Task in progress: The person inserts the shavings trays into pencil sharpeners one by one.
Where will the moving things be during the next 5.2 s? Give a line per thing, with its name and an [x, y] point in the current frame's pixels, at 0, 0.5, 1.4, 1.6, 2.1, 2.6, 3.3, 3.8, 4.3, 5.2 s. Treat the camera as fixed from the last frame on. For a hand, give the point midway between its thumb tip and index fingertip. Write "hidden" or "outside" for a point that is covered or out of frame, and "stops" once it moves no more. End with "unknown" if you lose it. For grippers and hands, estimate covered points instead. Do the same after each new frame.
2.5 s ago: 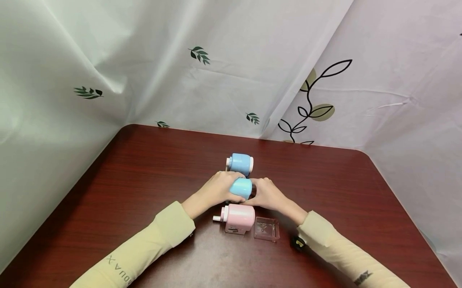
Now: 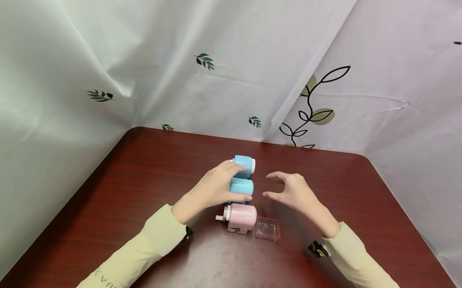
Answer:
left hand: [245, 186] [245, 195] [247, 215] [247, 216] [246, 217] [246, 220] stops
right hand: [263, 188] [271, 196] [269, 227] [269, 233] [270, 232] [270, 232] [269, 232] [269, 232] [269, 231] [261, 227]

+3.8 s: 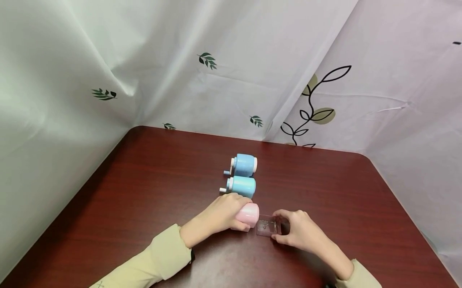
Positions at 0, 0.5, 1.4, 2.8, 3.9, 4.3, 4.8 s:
clear pink shavings tray: [268, 226] [267, 226] [261, 224] [257, 224] [255, 226] stops
right hand: [271, 230] [270, 229] [263, 225] [255, 226] [251, 226] stops

